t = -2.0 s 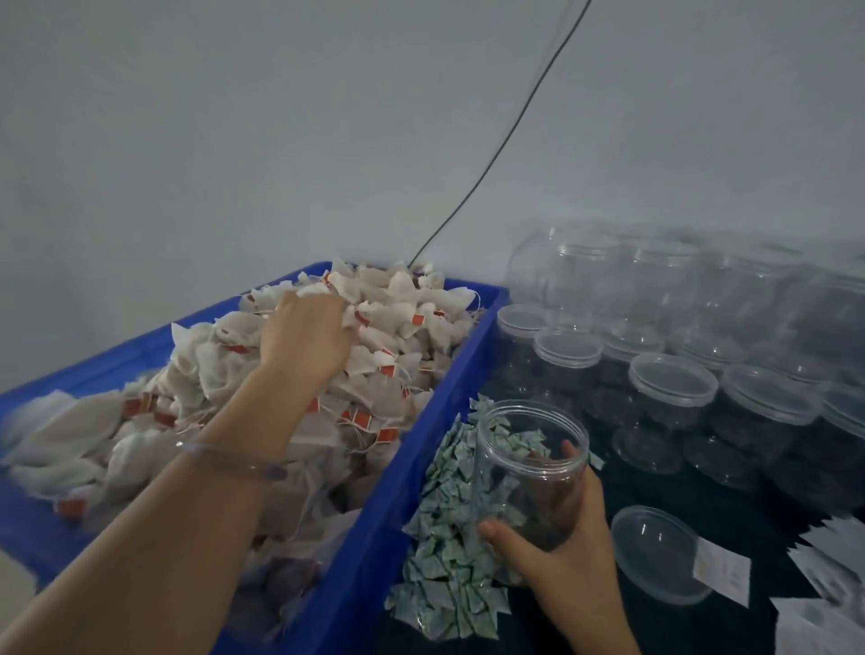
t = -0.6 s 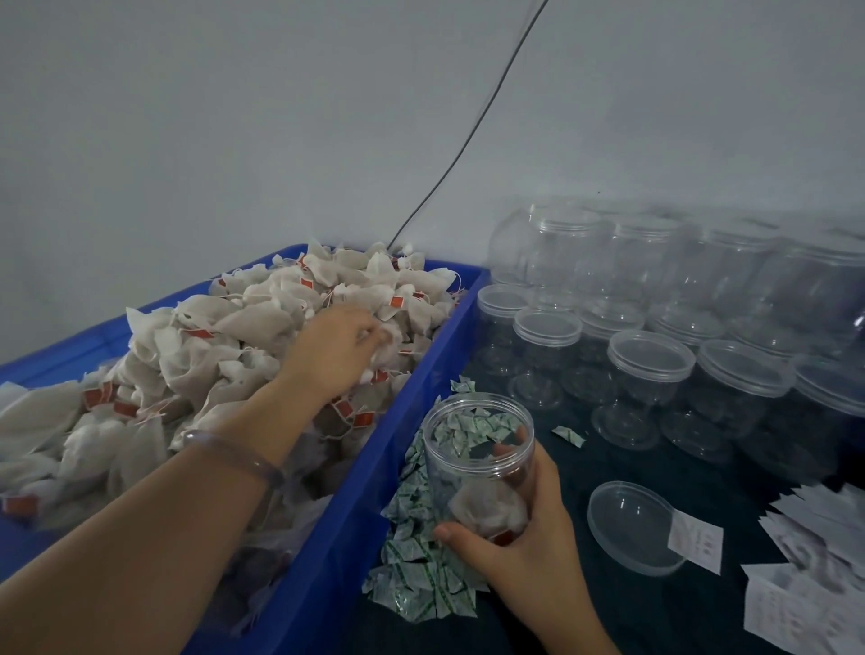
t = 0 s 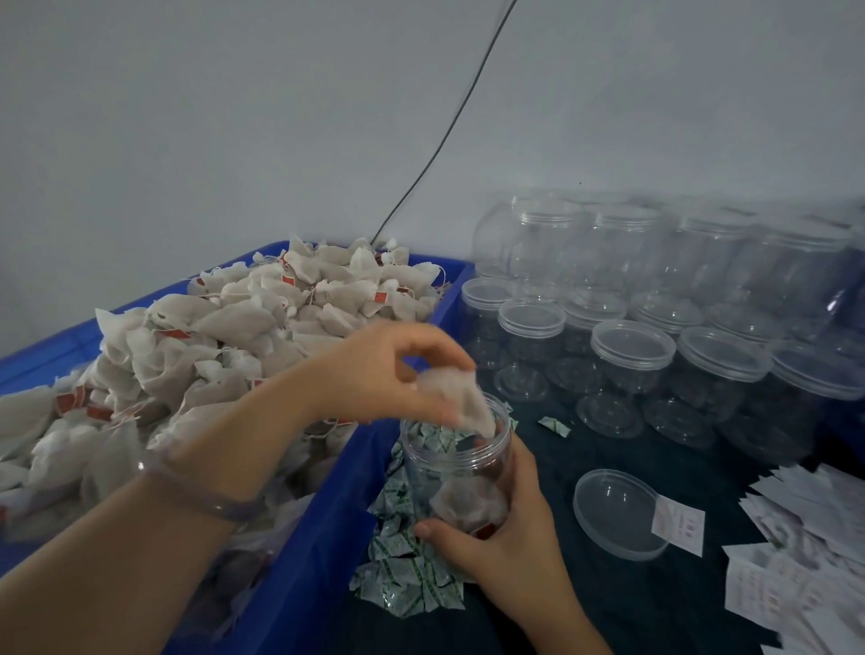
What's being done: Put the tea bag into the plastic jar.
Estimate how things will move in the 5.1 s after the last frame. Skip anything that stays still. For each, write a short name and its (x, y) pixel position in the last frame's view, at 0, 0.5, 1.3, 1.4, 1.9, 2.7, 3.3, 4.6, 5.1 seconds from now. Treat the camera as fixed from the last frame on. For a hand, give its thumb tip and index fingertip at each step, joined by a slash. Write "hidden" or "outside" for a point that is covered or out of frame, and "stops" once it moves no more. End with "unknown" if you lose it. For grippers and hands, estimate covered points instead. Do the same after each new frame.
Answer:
white tea bag: (457, 398) (475, 461) (476, 460) (477, 459) (479, 457) (480, 458) (480, 461) (483, 463) hidden
white tea bag: hidden hidden (367, 336) (374, 342) (450, 499) (448, 500) stops
white tea bag: hidden hidden hidden hidden hidden (314, 320) (434, 366) (444, 450) hidden
white tea bag: hidden hidden hidden hidden hidden hidden hidden (349, 326) (436, 415)
left hand: (470, 417)/(481, 370) (454, 383)/(493, 367) (370, 354)/(360, 338) (386, 346)/(381, 305) (447, 343)/(465, 337) (335, 368)/(318, 354) (451, 393)/(447, 344) (367, 325)/(350, 313) (462, 437)/(473, 413)

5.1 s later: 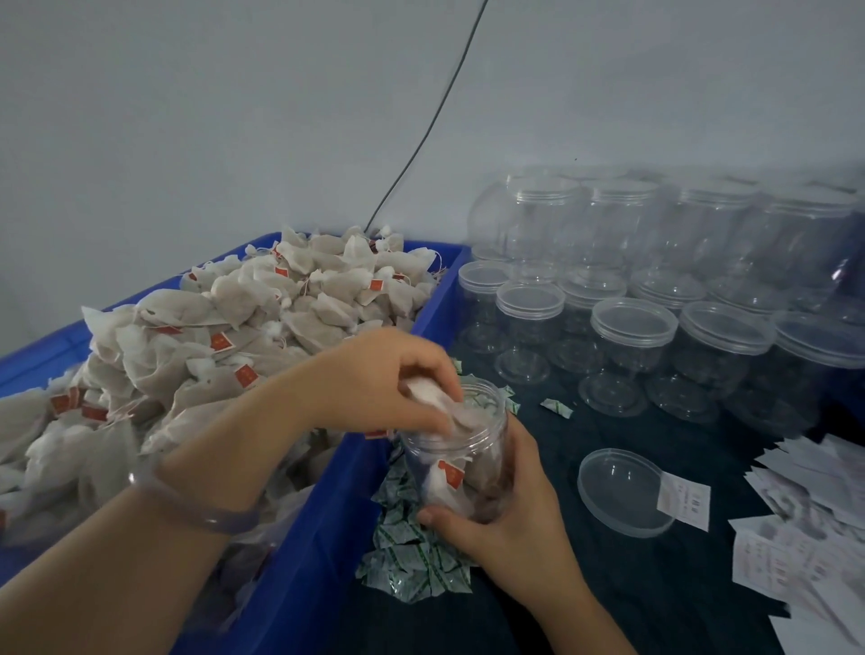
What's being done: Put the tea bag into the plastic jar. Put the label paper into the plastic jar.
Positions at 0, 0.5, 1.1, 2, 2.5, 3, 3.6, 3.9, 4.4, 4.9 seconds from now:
clear plastic jar: (457, 454) (458, 459) (456, 455) (587, 433) (570, 505) (580, 516) (595, 488) stops
white label paper: (684, 500) (684, 500) (684, 500) (684, 500) (684, 500) (684, 500) (675, 497) (665, 493) (671, 496) (704, 398)
white tea bag: (435, 401) (453, 410) (473, 419) (607, 404) (585, 485) (609, 491) (610, 466) stops
small green sachet: hidden hidden hidden hidden hidden (596, 490) (612, 506) hidden hidden hidden
left hand: (463, 422)/(472, 397) (455, 429)/(462, 451) (461, 408)/(471, 406) (448, 331)/(496, 346) (481, 519)/(496, 495) (619, 447)/(614, 428) (526, 404)/(585, 412) (520, 410)/(586, 416) (526, 428)/(591, 442) (532, 426)/(592, 443)
right hand: (412, 524)/(480, 402) (409, 530)/(480, 401) (407, 524)/(479, 401) (530, 478)/(605, 384) (536, 583)/(584, 464) (536, 571)/(585, 454) (713, 484)/(713, 450) (687, 476)/(681, 444) (685, 481)/(682, 479) (714, 390)/(738, 387)

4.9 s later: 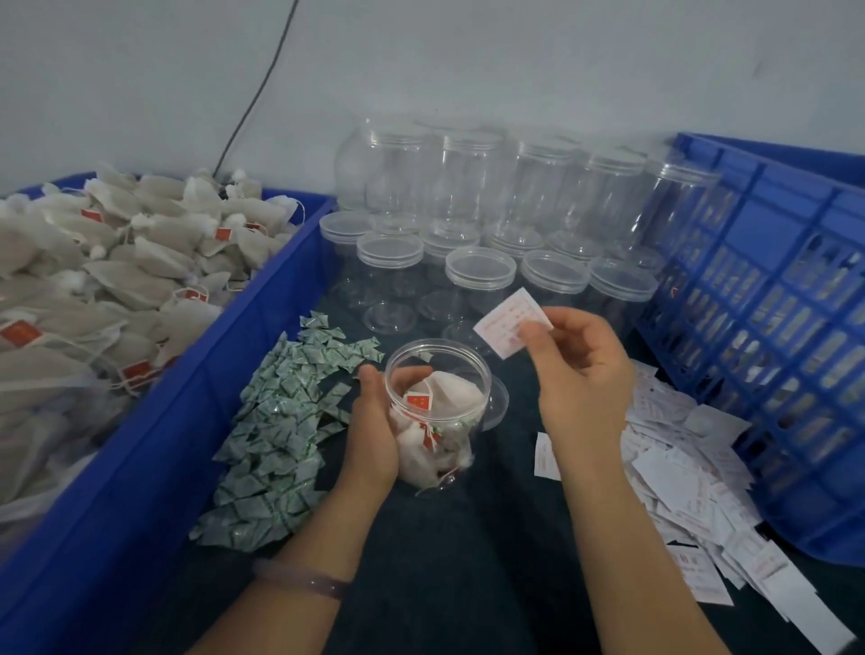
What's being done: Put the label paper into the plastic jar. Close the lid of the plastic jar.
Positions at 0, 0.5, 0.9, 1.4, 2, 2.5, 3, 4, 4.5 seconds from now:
clear round jar lid: (491, 402) (491, 402) (444, 380) (384, 351) (391, 361) (411, 362) (447, 335) (429, 365) (428, 373)
white label paper: (512, 323) (438, 427) (441, 432) (437, 437) (439, 438) (432, 434) (431, 435) hidden hidden
left hand: (377, 365)/(438, 378) (371, 352)/(436, 376) (372, 356)/(438, 375) (366, 364)/(421, 372) (365, 365)/(424, 377) (361, 354)/(409, 357) (378, 354)/(390, 324) (395, 364)/(415, 340) (394, 370)/(416, 344)
right hand: (525, 318)/(538, 312) (504, 351)/(495, 339) (472, 389)/(477, 373) (461, 374)/(443, 383) (531, 374)/(537, 360) (508, 340)/(447, 357) (490, 343)/(481, 326) (422, 389)/(427, 355) (420, 392)/(422, 364)

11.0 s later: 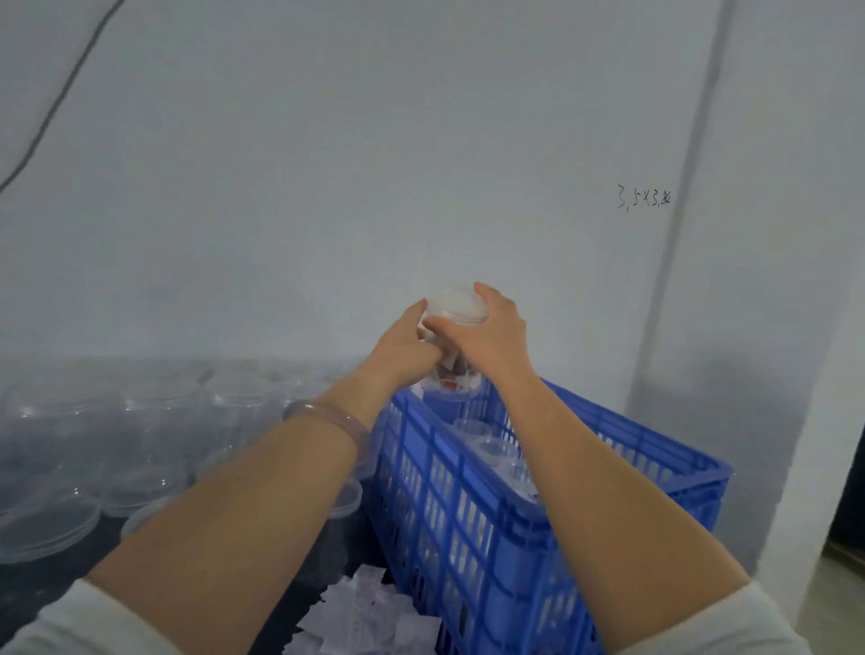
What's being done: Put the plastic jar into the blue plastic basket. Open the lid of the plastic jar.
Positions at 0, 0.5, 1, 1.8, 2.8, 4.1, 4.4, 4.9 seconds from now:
clear plastic jar: (454, 344) (436, 389) (436, 401) hidden hidden hidden hidden hidden
clear round jar lid: (456, 304) (435, 365) (438, 380) hidden hidden hidden hidden hidden
clear plastic jar: hidden hidden hidden hidden (224, 437) outside outside outside
clear round jar lid: hidden hidden hidden hidden (228, 408) outside outside outside
right hand: (423, 314)/(473, 284) (419, 382)/(443, 375) (431, 413)/(432, 395) (248, 427)/(252, 386) (203, 438)/(239, 411) outside outside outside

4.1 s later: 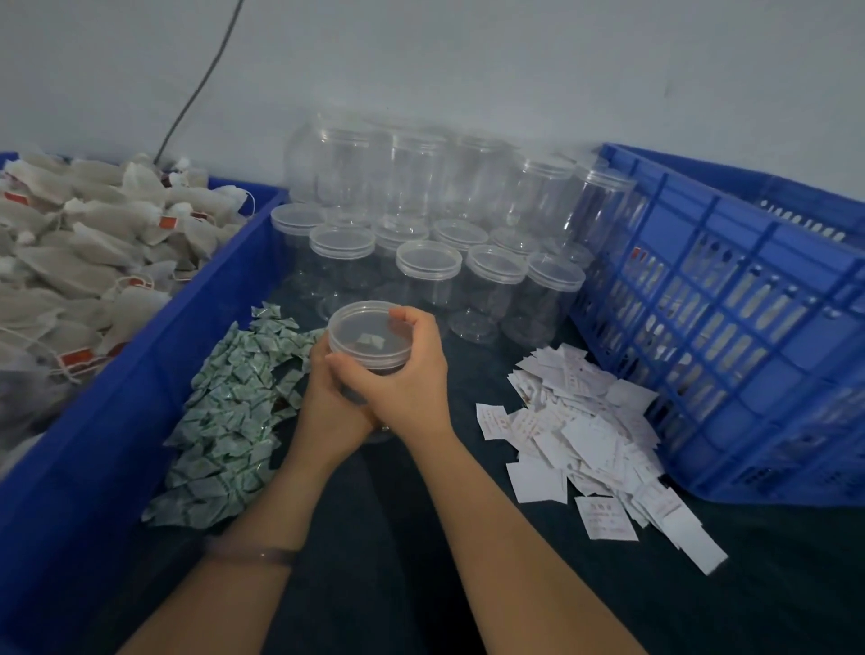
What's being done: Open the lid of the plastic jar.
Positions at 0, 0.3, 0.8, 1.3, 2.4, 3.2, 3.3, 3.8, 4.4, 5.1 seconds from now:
clear plastic jar: (372, 377) (374, 374) (379, 373) (383, 380) (393, 384) stops
clear round jar lid: (369, 334) (370, 332) (376, 332) (380, 336) (396, 338) stops
left hand: (399, 386)/(370, 333) (408, 392)/(369, 332) (418, 389)/(380, 335) (413, 408)/(386, 333) (408, 419)/(389, 345) (421, 400)/(390, 341) (424, 397)/(392, 341) (413, 416)/(385, 344) (423, 399)/(398, 342) (423, 400)/(394, 339)
right hand: (328, 361)/(386, 308) (331, 362)/(381, 308) (331, 368)/(375, 309) (340, 364)/(367, 320) (376, 363)/(433, 296) (366, 375)/(435, 297) (362, 377)/(439, 296) (381, 365)/(437, 300) (367, 376)/(443, 298) (370, 374)/(439, 301)

